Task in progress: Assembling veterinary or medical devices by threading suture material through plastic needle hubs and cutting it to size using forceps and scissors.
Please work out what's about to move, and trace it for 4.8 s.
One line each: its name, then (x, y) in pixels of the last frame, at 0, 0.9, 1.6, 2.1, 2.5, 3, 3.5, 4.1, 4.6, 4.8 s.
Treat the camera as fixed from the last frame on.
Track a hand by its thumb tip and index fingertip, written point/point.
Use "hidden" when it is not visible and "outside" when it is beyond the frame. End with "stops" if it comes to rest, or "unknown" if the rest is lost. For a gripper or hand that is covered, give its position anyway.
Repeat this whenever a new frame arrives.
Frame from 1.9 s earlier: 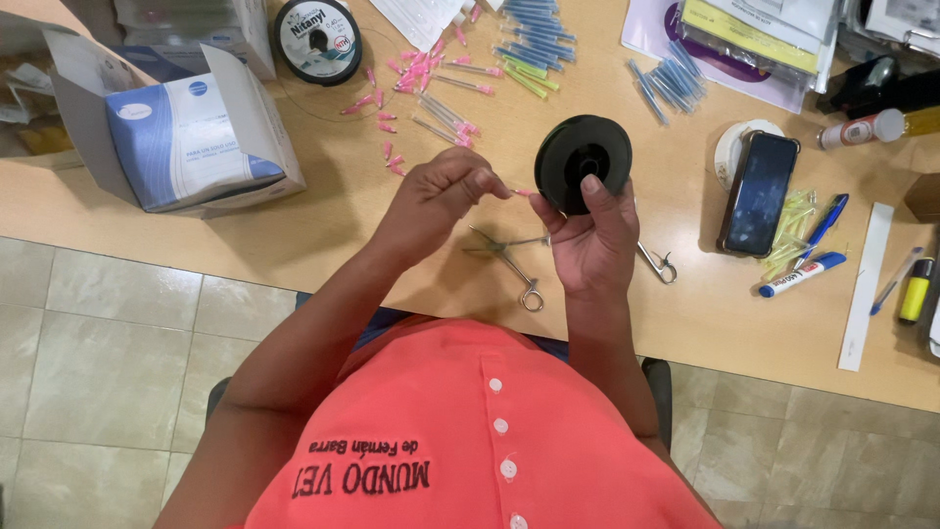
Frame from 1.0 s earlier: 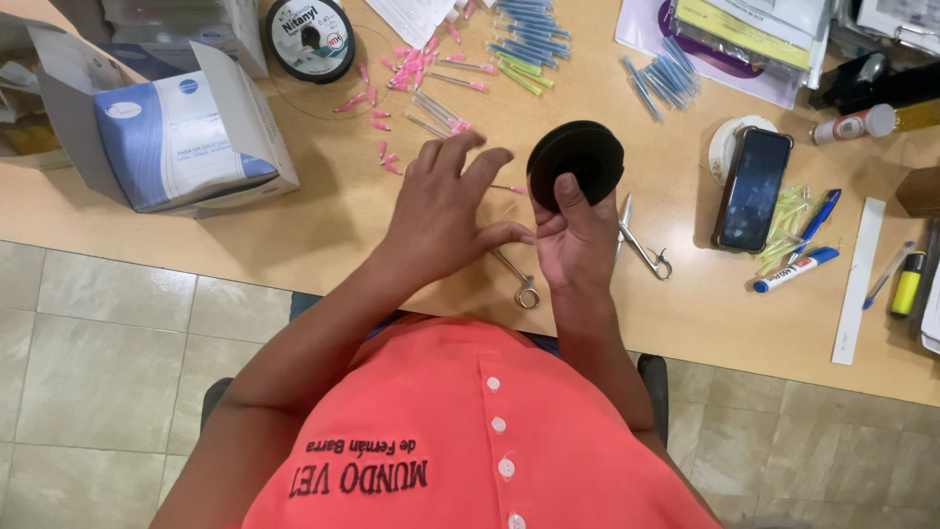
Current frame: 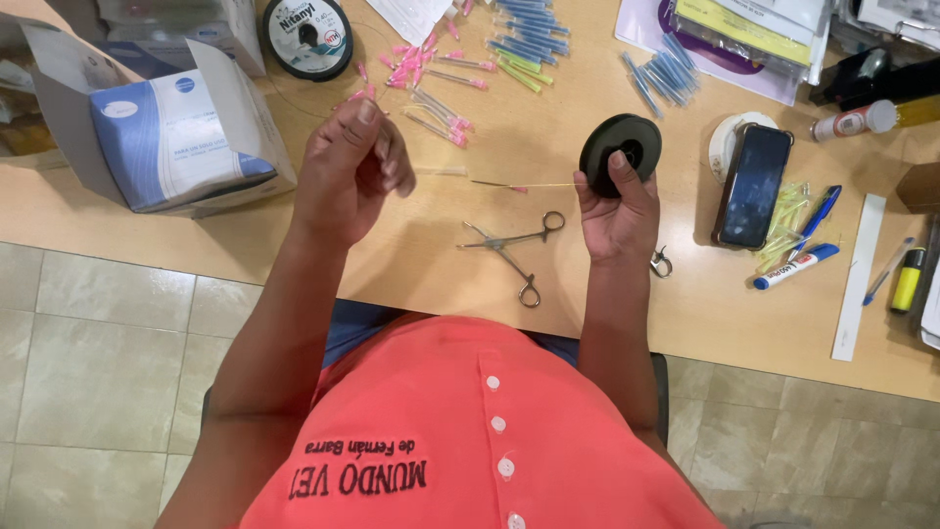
black thread spool: (620, 156) (576, 139) (590, 131) (581, 121) stops
needle with pink hub: (502, 185) (520, 162) (527, 156) stops
steel scissors: (660, 262) (660, 262) (660, 262) (660, 262) (660, 262) (630, 236) (623, 233) (574, 198) (637, 224) (630, 222)
length of yellow suture thread: (551, 185) hidden hidden (518, 127) (517, 135) (527, 142) (523, 137) (527, 132) stops
left hand: (373, 106)/(379, 157) (515, 162)/(523, 147) (530, 173)/(532, 172) (522, 162)/(523, 163) (517, 161)/(513, 168) (527, 168)/(528, 170) (527, 167)/(524, 167) (524, 162)/(525, 162) (522, 129)/(524, 126) (524, 126)/(524, 121)
right hand: (612, 157)/(629, 144) (550, 143)/(605, 129) (564, 133)/(610, 124) (584, 140)/(632, 137) (600, 278)/(632, 255) (605, 288)/(630, 255) (607, 281)/(624, 277) (576, 226)/(569, 245) (622, 268)/(636, 261) (614, 271)/(631, 263)

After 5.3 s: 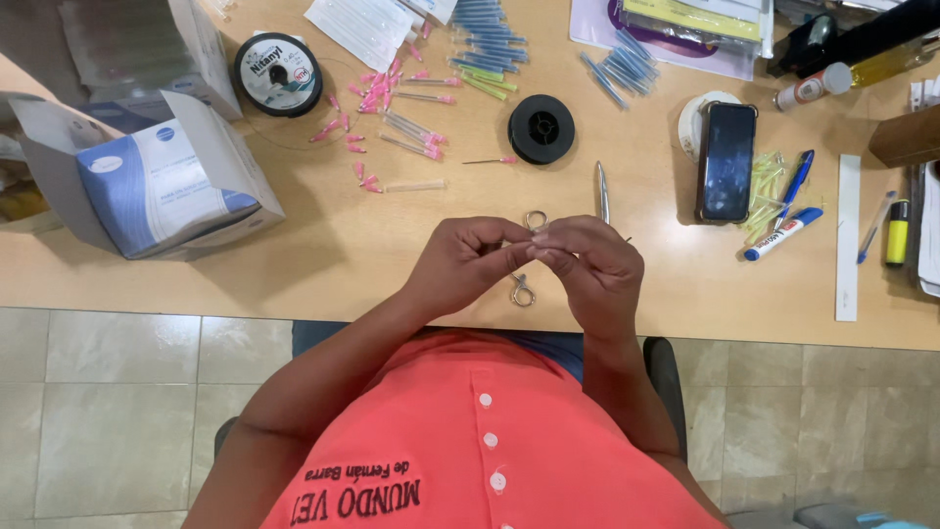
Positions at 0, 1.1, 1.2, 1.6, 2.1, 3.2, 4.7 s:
needle with pink hub: (489, 162) hidden hidden (438, 78) (447, 80) (448, 83) (432, 74)
length of yellow suture thread: (532, 242) (584, 169) (574, 143) (500, 118) (484, 195) (479, 195) (481, 140)
left hand: (536, 250)/(539, 240) (486, 154)/(488, 149) (484, 144)/(490, 133) (446, 85)/(440, 76) (452, 83)/(444, 76) (454, 86)/(448, 75) (444, 77)/(438, 78)
right hand: (537, 251)/(539, 241) (584, 168)/(588, 163) (583, 144)/(585, 141) (505, 116)/(510, 111) (512, 129)/(513, 131) (487, 137)/(519, 127) (491, 138)/(498, 137)

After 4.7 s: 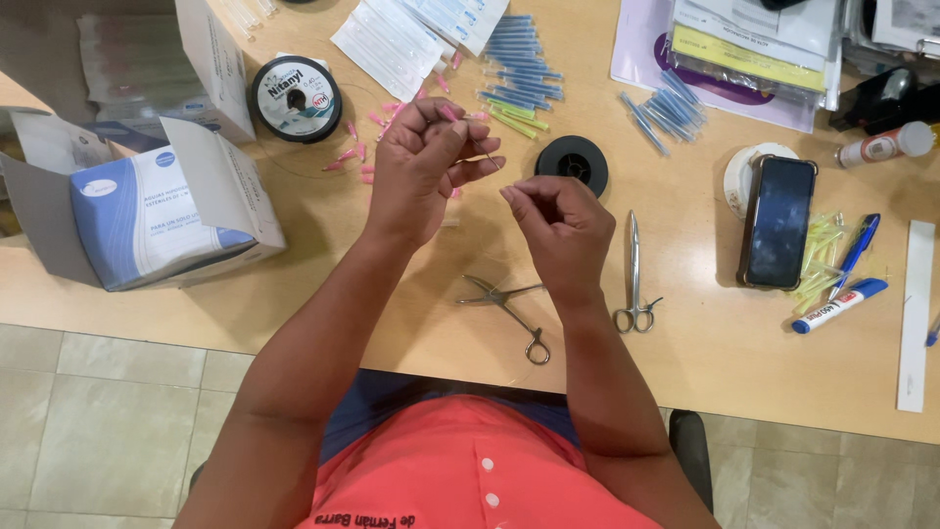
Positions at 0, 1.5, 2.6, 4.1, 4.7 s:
needle with pink hub: (451, 118) (516, 202) (522, 209) (517, 204) (521, 215)
length of yellow suture thread: (499, 191) (585, 262) (550, 169) (542, 165) (551, 166)
left hand: (464, 122)/(456, 122) (514, 208)/(526, 184) (518, 218)/(535, 197) (516, 213)/(533, 187) (519, 218)/(537, 195)
right hand: (510, 190)/(518, 189) (566, 163)/(564, 149) (563, 166)/(566, 170) (573, 170)/(573, 153) (554, 175)/(554, 175)

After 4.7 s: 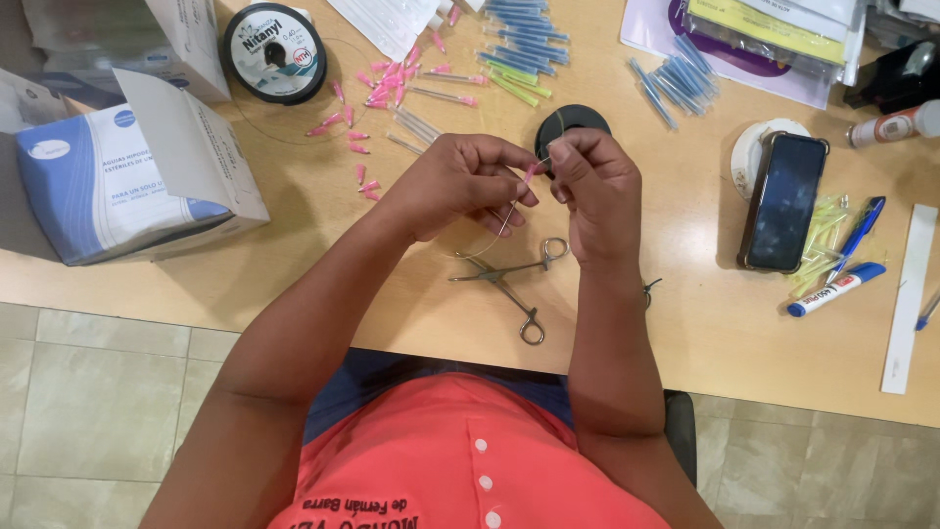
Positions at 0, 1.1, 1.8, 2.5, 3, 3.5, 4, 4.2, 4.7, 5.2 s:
needle with pink hub: (521, 188) (522, 177) (526, 182) (530, 183) (515, 172) (515, 147) (476, 201) (468, 203) (448, 192) (474, 193)
curved steel forceps: (508, 281) (508, 281) (508, 281) (508, 281) (508, 281) (508, 281) (508, 281) (508, 281) (485, 298) (518, 296)
length of yellow suture thread: (555, 135) (554, 133) (538, 131) (530, 119) (515, 125) (524, 117) (488, 143) (491, 146) (489, 144) (483, 147)
left hand: (520, 191)/(540, 166) (519, 187)/(537, 164) (525, 192)/(543, 170) (527, 192)/(545, 172) (521, 170)/(531, 149) (524, 155)/(518, 131) (440, 198)/(442, 198) (429, 203)/(430, 205) (421, 197)/(418, 198) (433, 198)/(437, 201)
right hand: (558, 146)/(558, 146) (604, 125)/(608, 126) (538, 154)/(541, 148) (546, 147)/(546, 147) (550, 142)/(546, 134) (524, 168)/(522, 167) (529, 296)/(545, 230) (530, 324)/(537, 267) (534, 322)/(519, 282) (475, 377)/(496, 341)

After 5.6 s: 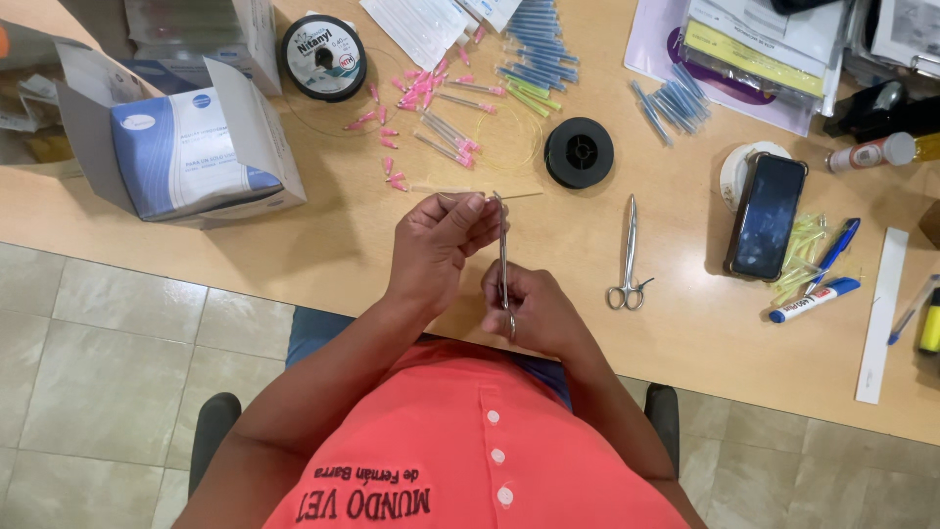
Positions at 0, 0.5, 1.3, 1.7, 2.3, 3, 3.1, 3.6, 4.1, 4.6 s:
needle with pink hub: (510, 197) (516, 201) (515, 200) (513, 201) (512, 210) (522, 208) (516, 181) (502, 180) (529, 221) (578, 228)
left hand: (481, 197)/(481, 197) (488, 203)/(488, 204) (489, 203)/(486, 206) (483, 203)/(489, 210) (490, 209)/(493, 214) (496, 204)/(500, 208) (483, 189)/(487, 193) (477, 184)/(483, 192) (495, 215)/(500, 227) (497, 221)/(500, 233)
right hand: (472, 328)/(487, 304) (471, 306)/(486, 294) (473, 293)/(489, 297) (472, 291)/(490, 298) (479, 301)/(491, 310) (472, 300)/(492, 296) (474, 306)/(502, 280) (517, 316)/(537, 242) (509, 252)/(520, 231) (554, 229)/(548, 233)

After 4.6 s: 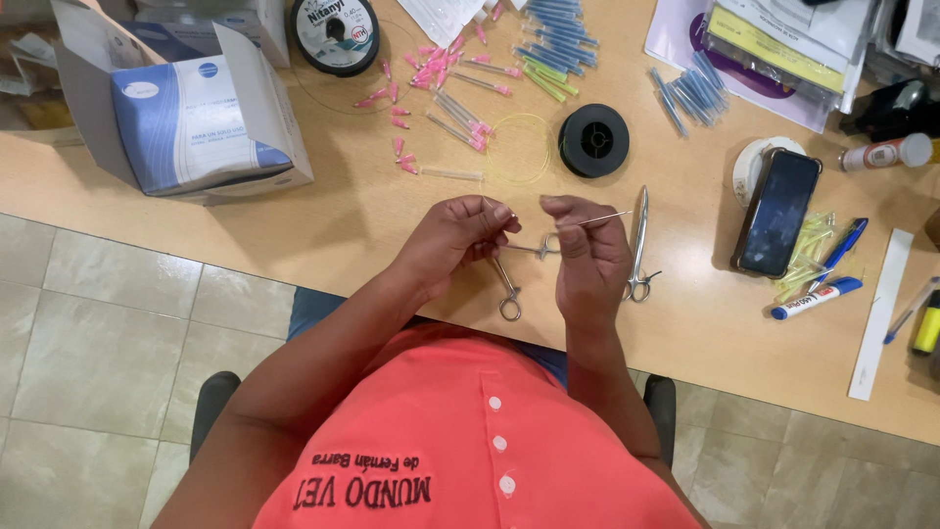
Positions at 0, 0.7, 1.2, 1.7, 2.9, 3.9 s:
needle with pink hub: (593, 219) (546, 216) (529, 204) (532, 210) (509, 197) (510, 204)
length of yellow suture thread: (519, 147) (514, 190) (554, 154) (508, 186) (537, 209) (526, 200)
left hand: (508, 208)/(510, 221) (472, 162)/(474, 174) (500, 186)/(495, 193) (477, 165)/(475, 172) (498, 190)/(497, 198) (499, 194)/(498, 199)
right hand: (569, 220)/(562, 223) (545, 226)/(548, 223) (526, 209)/(532, 202) (535, 212)/(539, 212) (511, 194)/(511, 194) (512, 200)/(513, 201)

